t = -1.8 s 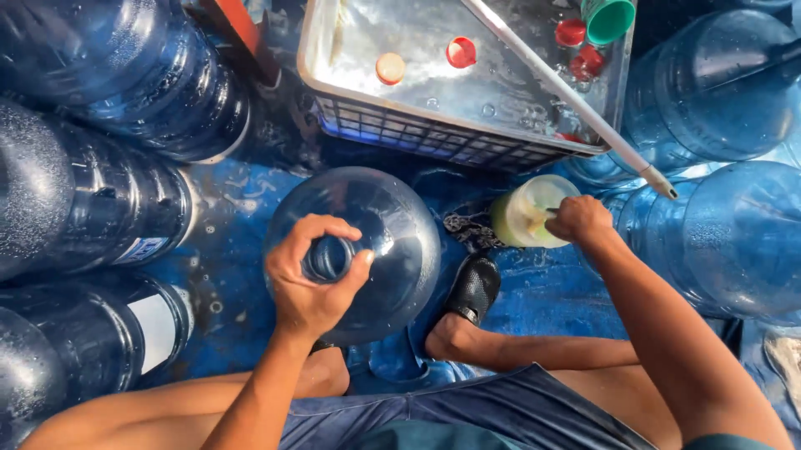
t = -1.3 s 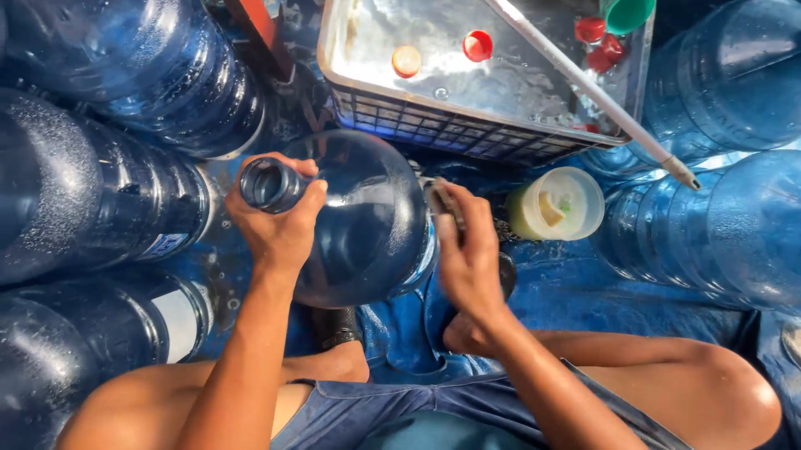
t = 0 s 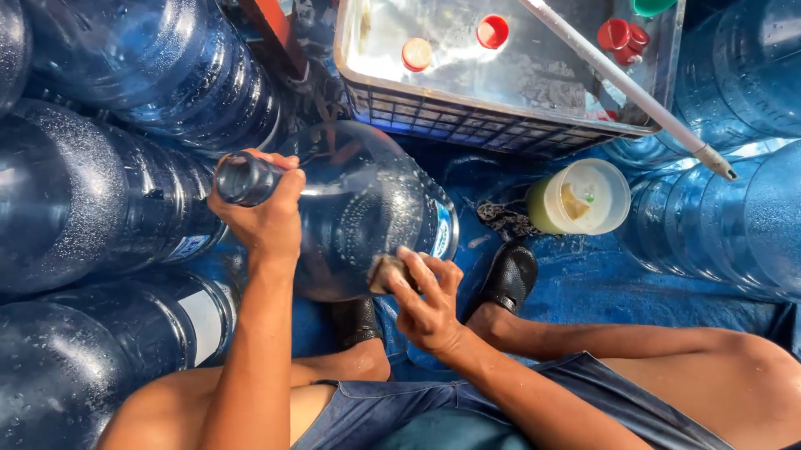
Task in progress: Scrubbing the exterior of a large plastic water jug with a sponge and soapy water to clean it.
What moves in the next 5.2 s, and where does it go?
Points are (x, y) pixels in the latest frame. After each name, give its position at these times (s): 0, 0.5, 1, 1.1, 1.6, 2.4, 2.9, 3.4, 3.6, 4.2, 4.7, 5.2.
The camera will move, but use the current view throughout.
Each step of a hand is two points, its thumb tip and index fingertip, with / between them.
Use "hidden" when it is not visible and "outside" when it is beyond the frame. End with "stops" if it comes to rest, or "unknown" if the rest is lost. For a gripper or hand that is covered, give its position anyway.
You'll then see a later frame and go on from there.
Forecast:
large clear blue water jug: (347, 212) (340, 216) (341, 213) (342, 220) (342, 226) (377, 244) (374, 250) (384, 245) (382, 239) (375, 238) (382, 231) (386, 241)
small scrubbing sponge: (387, 273) (423, 236) (374, 268) (418, 245) (390, 234) (373, 292) (413, 202) (363, 255) (378, 197) (402, 192) (343, 298) (348, 266)
left hand: (296, 174)/(276, 172) (288, 175)/(267, 175) (283, 170)/(262, 168) (295, 182)/(272, 175) (299, 185)/(277, 179) (364, 211)/(345, 196) (369, 218)/(348, 205) (359, 210)/(354, 193) (348, 193)/(344, 174) (343, 188)/(333, 163) (368, 187)/(351, 176) (382, 204)/(378, 195)
right hand: (394, 287)/(380, 271) (418, 257)/(425, 231) (395, 280)/(370, 269) (427, 263)/(412, 241) (407, 255)/(385, 226) (425, 306)/(366, 288) (434, 230)/(409, 187) (394, 297)/(365, 246) (381, 239)/(385, 188) (415, 249)/(396, 187) (391, 313)/(340, 300) (370, 269)/(349, 272)

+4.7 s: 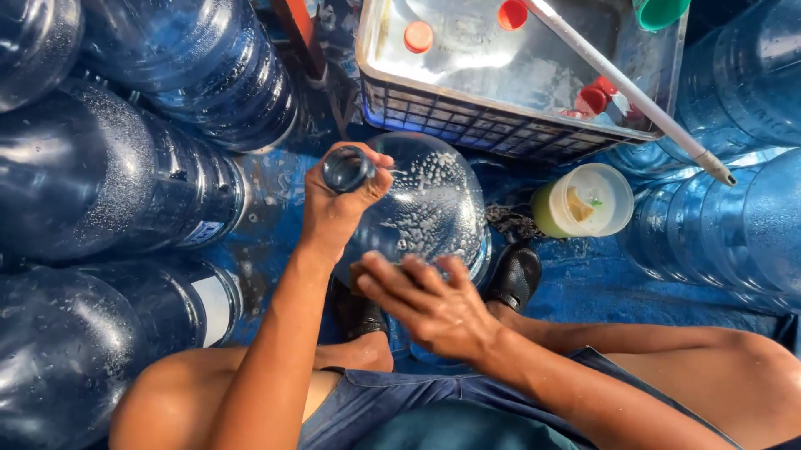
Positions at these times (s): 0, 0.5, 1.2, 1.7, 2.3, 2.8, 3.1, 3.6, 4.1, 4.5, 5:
large clear blue water jug: (403, 215) (406, 225) (397, 234) (385, 228) (372, 229) (373, 227) (372, 231) (390, 248) (384, 244) stops
small scrubbing sponge: (363, 275) (371, 244) (424, 206) (402, 283) (416, 226) (416, 280) (398, 270) (442, 233) (412, 246) (423, 285) (454, 277)
left hand: (392, 172)/(377, 162) (405, 188)/(400, 181) (379, 187)/(376, 158) (346, 165)/(330, 162) (329, 174)/(318, 170) (319, 174)/(309, 170) (318, 178)/(309, 172) (361, 202)/(355, 188) (350, 197)/(343, 184) (335, 194)/(330, 181) (343, 196)/(339, 184)
right hand: (408, 292)/(361, 277) (391, 248)/(371, 250) (453, 234)/(416, 202) (427, 304)/(397, 289) (440, 254)/(413, 229) (440, 306)/(418, 286) (429, 291)/(399, 273) (474, 266)/(440, 230) (441, 276)/(406, 248) (433, 307)/(419, 289) (461, 295)/(443, 277)

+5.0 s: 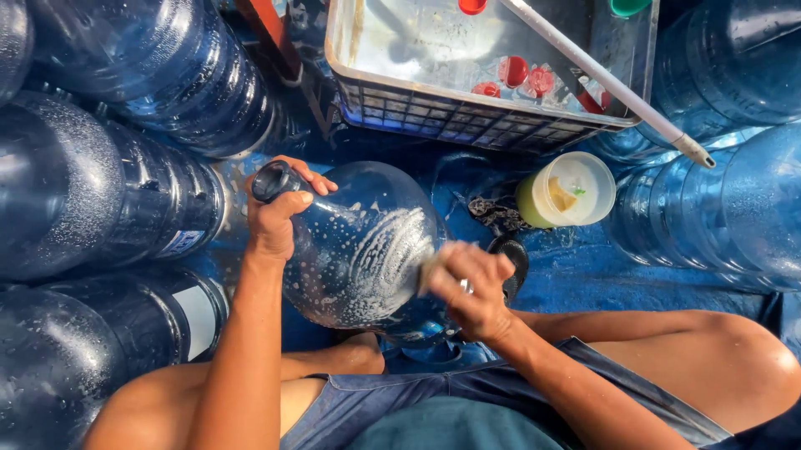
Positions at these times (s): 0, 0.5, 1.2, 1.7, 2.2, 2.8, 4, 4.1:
small scrubbing sponge: (432, 273) (419, 220) (375, 234) (374, 182) (394, 244) (394, 238) (361, 240) (382, 204)
left hand: (313, 196)/(309, 184) (318, 201)/(315, 187) (333, 210)/(327, 195) (339, 203)/(309, 137) (321, 171)/(288, 167) (318, 181)/(291, 174) (322, 184)/(292, 174) (324, 185)/(295, 174)
right hand: (441, 290)/(420, 272) (440, 249)/(414, 218) (409, 246)/(362, 222) (382, 210)/(375, 170) (431, 274)/(398, 239) (414, 263)/(388, 239) (407, 271)/(359, 233) (413, 243)/(377, 192)

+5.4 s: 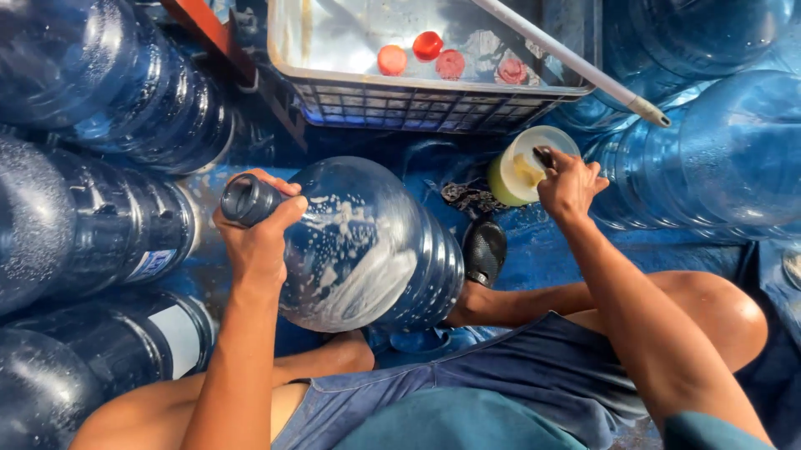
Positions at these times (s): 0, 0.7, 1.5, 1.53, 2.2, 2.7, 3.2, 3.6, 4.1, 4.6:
large clear blue water jug: (350, 245) (333, 245) (333, 245) (334, 246) (333, 244) (338, 241) (331, 242) (328, 241) (342, 240) (337, 239)
small scrubbing sponge: (543, 156) (398, 204) (326, 204) (338, 185) (317, 231) (309, 268) (347, 282) (381, 250) (357, 213) (358, 296)
left hand: (306, 200)/(273, 188) (286, 181)/(261, 176) (294, 177)/(268, 178) (296, 177)/(271, 177) (295, 179)/(258, 168) (304, 185)/(271, 177) (274, 187)/(242, 181) (270, 186)/(233, 184) (291, 186)/(259, 180) (272, 186)/(243, 180)
right hand: (548, 174)/(543, 153) (424, 228)/(401, 211) (363, 232)/(314, 202) (362, 218)/(323, 189) (373, 270)/(314, 231) (370, 281)/(295, 265) (387, 296)/(353, 284) (403, 270)/(380, 252) (395, 243)/(354, 212) (382, 309)/(356, 302)

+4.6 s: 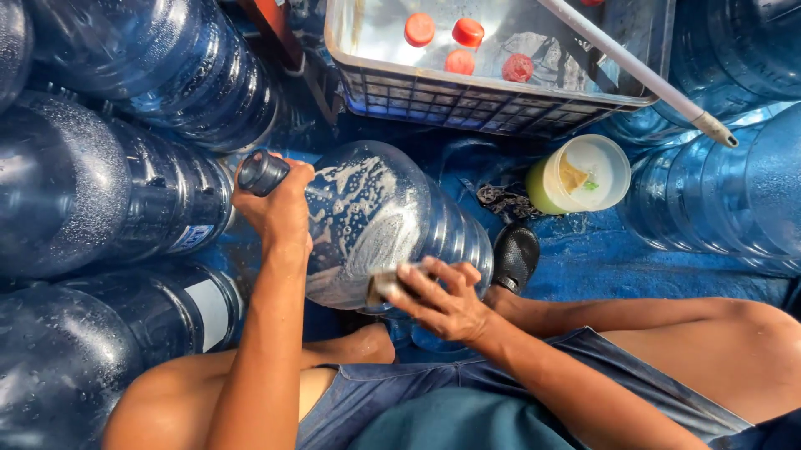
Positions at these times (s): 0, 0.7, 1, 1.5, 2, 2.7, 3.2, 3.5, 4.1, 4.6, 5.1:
large clear blue water jug: (369, 228) (365, 226) (353, 227) (363, 227) (370, 237) (365, 238) (349, 240) (348, 238) (355, 235) (356, 238) (360, 240)
small scrubbing sponge: (387, 286) (355, 287) (412, 231) (378, 226) (345, 274) (347, 272) (408, 207) (417, 214) (377, 290) (411, 252) (382, 212)
left hand: (310, 168)/(283, 160) (302, 168)/(271, 159) (300, 168)/(265, 163) (306, 172)/(279, 166) (327, 182)/(302, 170) (324, 185)/(300, 173) (306, 179)/(283, 166) (304, 181)/(279, 166) (301, 176)/(278, 165) (310, 179)/(286, 167) (339, 209)/(314, 187)
right hand: (409, 303)/(384, 292) (382, 297)/(348, 291) (433, 255)/(406, 235) (407, 267)/(372, 226) (395, 277)/(341, 274) (403, 283)/(349, 267) (429, 238)/(411, 211) (431, 242)/(414, 215) (403, 288)/(374, 295) (431, 263)/(403, 251) (426, 239)/(373, 206)

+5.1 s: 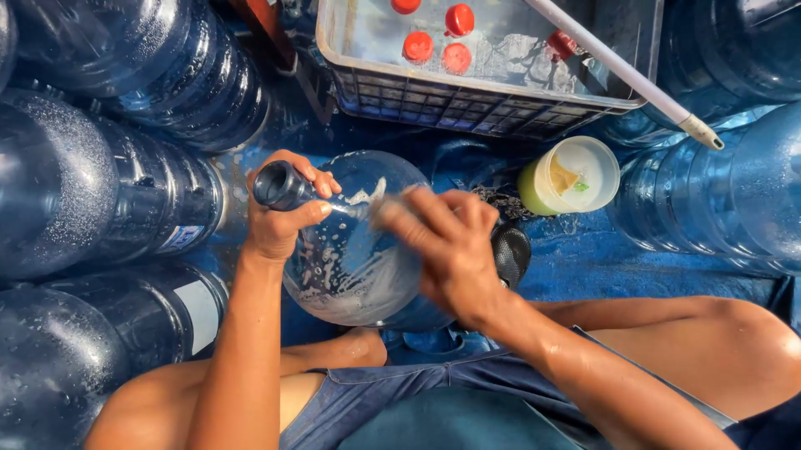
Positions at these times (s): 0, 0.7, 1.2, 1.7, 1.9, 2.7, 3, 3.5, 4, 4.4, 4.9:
large clear blue water jug: (358, 238) (362, 238) (371, 238) (379, 232) (362, 232) (364, 236) (364, 238) (360, 235) (355, 237) (354, 235) (357, 244)
small scrubbing sponge: (382, 210) (360, 224) (388, 206) (380, 165) (412, 185) (365, 223) (405, 192) (364, 274) (391, 280) (377, 299) (416, 219)
left hand: (338, 206)/(313, 183) (344, 202)/(321, 186) (357, 198)/(335, 166) (360, 181)/(283, 128) (314, 167)/(270, 163) (329, 180)/(297, 166) (326, 178)/(296, 164) (312, 176)/(282, 163) (309, 177)/(281, 169) (309, 170)/(278, 169) (314, 186)/(291, 170)
right hand: (425, 238)/(373, 204) (403, 247)/(345, 214) (419, 247)/(385, 201) (413, 208)/(377, 159) (440, 221)/(410, 185) (400, 262)/(357, 227) (431, 219)/(403, 188) (388, 297)/(364, 278) (418, 283)/(387, 279) (401, 298)/(373, 305) (449, 245)/(415, 220)

